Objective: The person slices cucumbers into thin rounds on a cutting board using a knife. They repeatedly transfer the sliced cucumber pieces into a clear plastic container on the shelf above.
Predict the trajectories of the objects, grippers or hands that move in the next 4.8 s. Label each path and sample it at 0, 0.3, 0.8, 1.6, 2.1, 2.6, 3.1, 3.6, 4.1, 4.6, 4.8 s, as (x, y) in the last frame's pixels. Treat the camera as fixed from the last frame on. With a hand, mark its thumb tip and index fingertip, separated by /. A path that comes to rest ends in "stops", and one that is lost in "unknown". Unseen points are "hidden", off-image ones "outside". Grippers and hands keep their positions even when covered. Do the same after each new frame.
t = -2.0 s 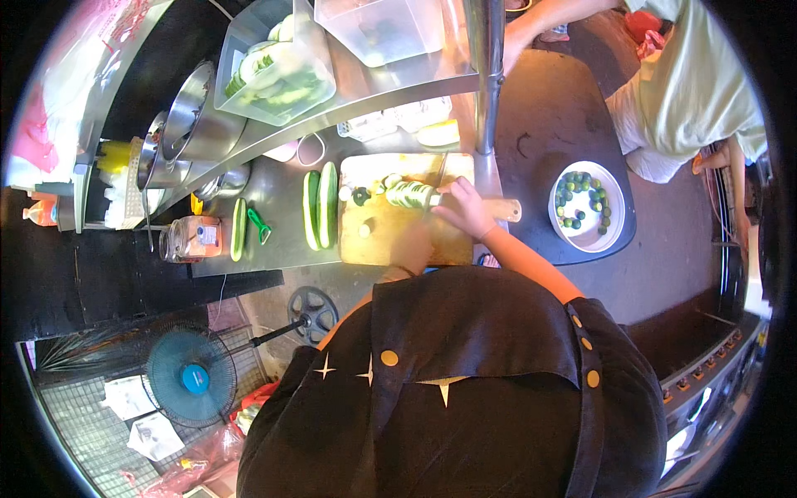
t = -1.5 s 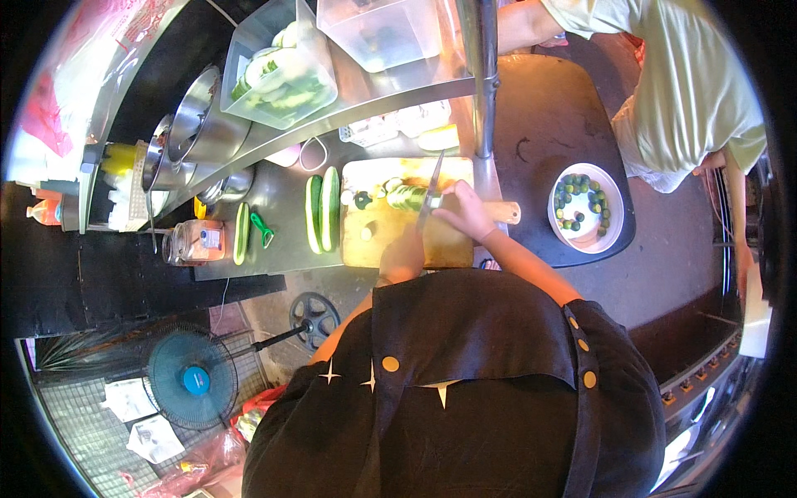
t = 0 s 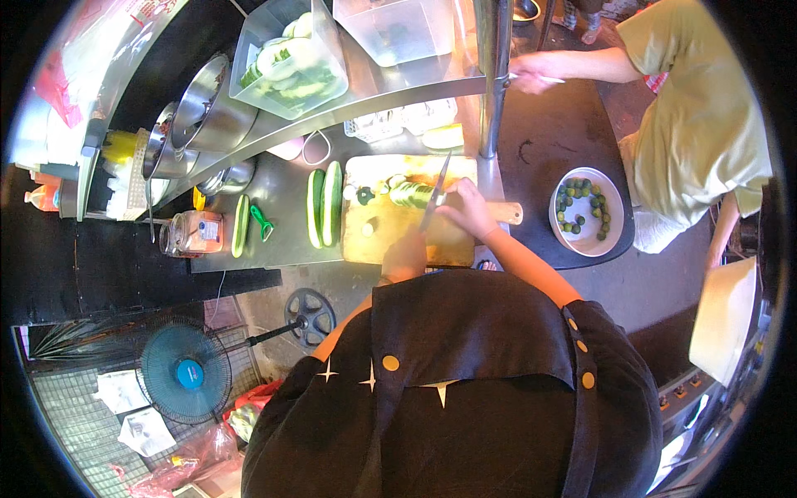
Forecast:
kitchen knife: (432, 202) (432, 204) (438, 189) (439, 199) (351, 220) (352, 233) (355, 228) (366, 235) (348, 246) (344, 249) (346, 253)
striped cucumber cut into slices: (415, 194) (413, 195) (413, 195) (418, 195) (409, 193) (408, 195) (409, 194) (253, 57) (276, 55) stops
left hand: (423, 233)/(413, 238) (422, 237)/(412, 242) (434, 221)/(426, 221) (436, 226)/(429, 229) (356, 250)/(355, 260) (359, 264)/(359, 272) (360, 259)/(356, 265) (368, 266)/(365, 269) (355, 268)/(351, 274) (350, 274)/(347, 284) (353, 278)/(350, 288)
right hand: (438, 211)/(450, 192) (437, 211)/(449, 193) (439, 208)/(449, 191) (440, 209)/(451, 192) (406, 210)/(413, 171) (407, 209)/(395, 183) (410, 206)/(398, 187) (253, 80)/(222, 53) (254, 50)/(254, 29) (397, 205)/(390, 179) (402, 200)/(392, 183)

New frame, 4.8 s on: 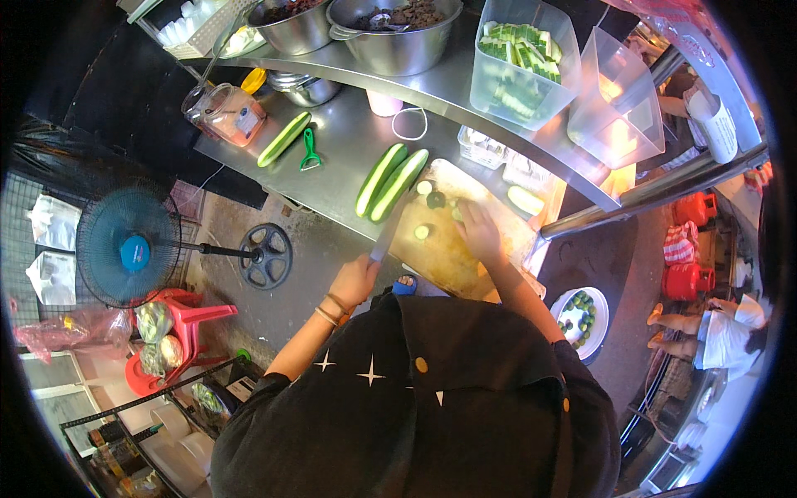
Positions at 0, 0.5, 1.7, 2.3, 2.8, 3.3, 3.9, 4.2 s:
kitchen knife: (385, 237) (376, 244) (288, 275) (298, 238) (433, 233) (448, 238) (462, 230) (456, 232)
long striped peeled cucumber: (284, 138) (284, 138) (289, 142) (364, 194) (482, 244) (485, 255) stops
left hand: (377, 263)/(366, 270) (370, 267)/(361, 271) (296, 301)/(294, 309) (300, 271)/(298, 281) (413, 266)/(403, 265) (432, 265)/(419, 264) (442, 257)/(432, 256) (437, 261)/(424, 261)
right hand: (459, 223)/(463, 204) (531, 140)/(533, 110) (290, 160)/(273, 138) (366, 207)/(355, 175) (470, 255)/(481, 224) (481, 265)/(488, 238) stops

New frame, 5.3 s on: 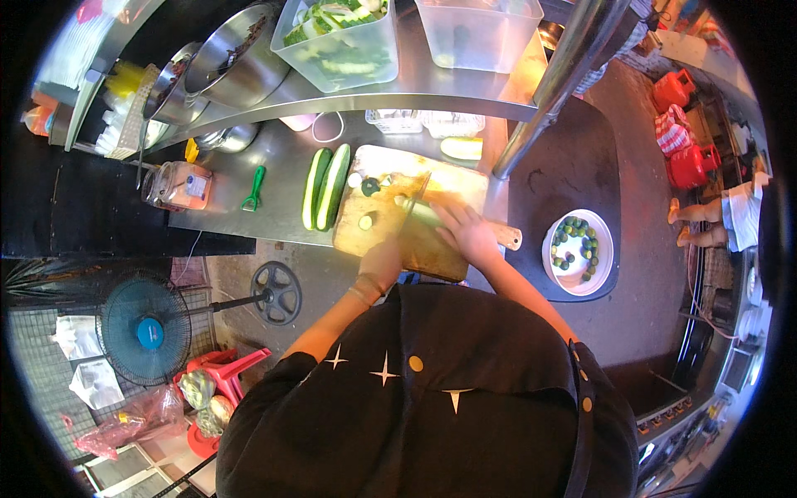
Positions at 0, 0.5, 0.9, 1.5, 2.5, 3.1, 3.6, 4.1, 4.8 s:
kitchen knife: (410, 213) (409, 214) (411, 207) (414, 208) (421, 208) (415, 203) (418, 213) (421, 212) (408, 235)
left hand: (401, 243)/(392, 244) (397, 250)/(391, 249) (403, 241)/(391, 243) (408, 239)/(395, 243) (413, 245)/(401, 245) (409, 239)/(398, 239) (407, 247)/(396, 248) (411, 243)/(401, 243) (395, 268)/(384, 267)

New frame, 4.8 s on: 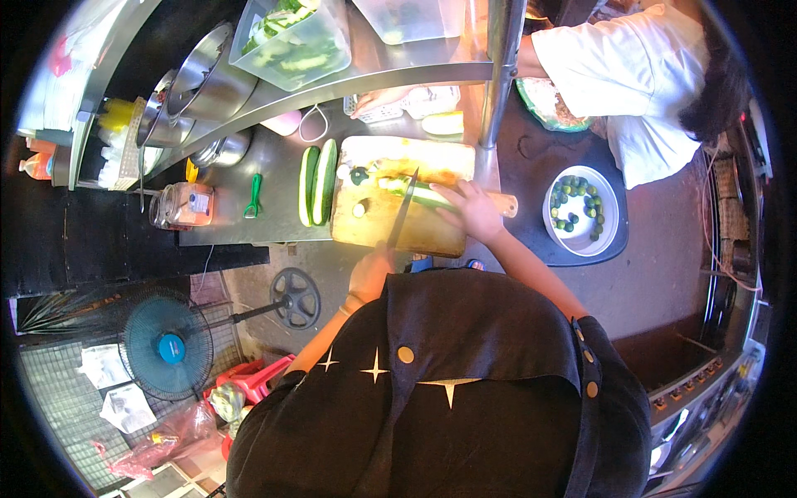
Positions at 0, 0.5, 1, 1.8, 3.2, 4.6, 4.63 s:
kitchen knife: (401, 217) (407, 214) (402, 218) (404, 213) (414, 196) (405, 198) (404, 198)
left hand: (393, 251)/(382, 252) (404, 242)/(394, 245) (393, 254)/(383, 257) (394, 250)/(385, 251) (408, 233)/(398, 236) (399, 233)/(387, 236) (399, 232)/(388, 236)

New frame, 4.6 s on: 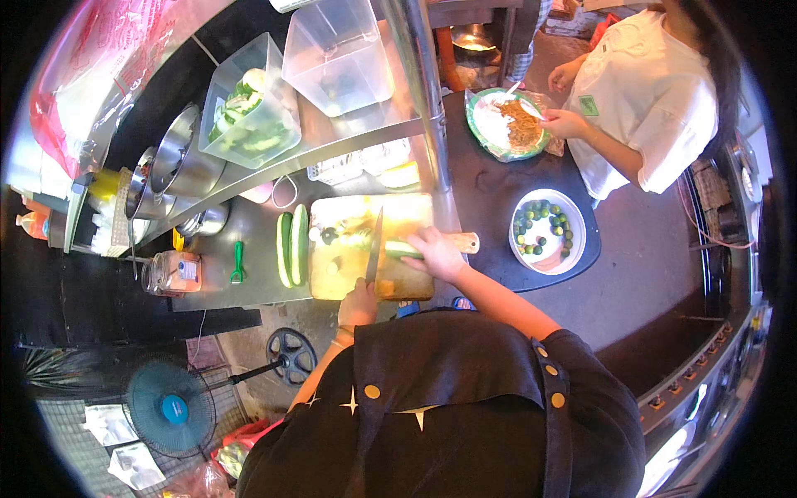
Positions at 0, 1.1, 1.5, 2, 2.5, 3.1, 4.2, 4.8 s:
kitchen knife: (374, 251) (380, 245) (386, 243) (382, 246) (382, 246) (383, 244) (386, 246) (391, 244)
left hand: (373, 284)/(363, 288) (380, 278)/(371, 283) (386, 274)/(378, 276) (380, 278)/(371, 282) (383, 279)/(374, 283) (383, 277)/(372, 282) (383, 279)/(374, 284) (391, 270)/(383, 273)

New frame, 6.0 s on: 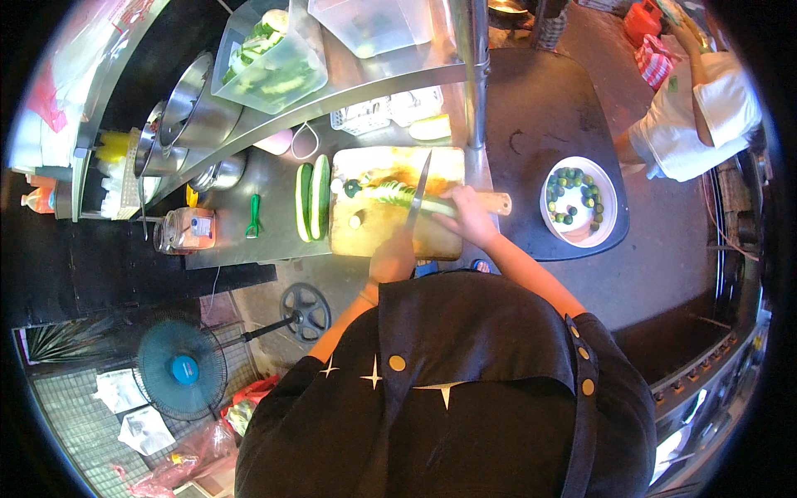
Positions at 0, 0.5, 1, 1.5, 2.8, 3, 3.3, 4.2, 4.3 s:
kitchen knife: (417, 199) (419, 202) (420, 197) (427, 201) (424, 200) (432, 197) (422, 191) (433, 200) (435, 202)
left hand: (412, 235)/(402, 238) (417, 235)/(408, 239) (414, 233)/(403, 238) (424, 232)/(415, 233) (419, 234)/(410, 238) (428, 229)/(419, 231) (419, 230)/(408, 233) (429, 232)/(421, 234) (428, 229)/(420, 230)

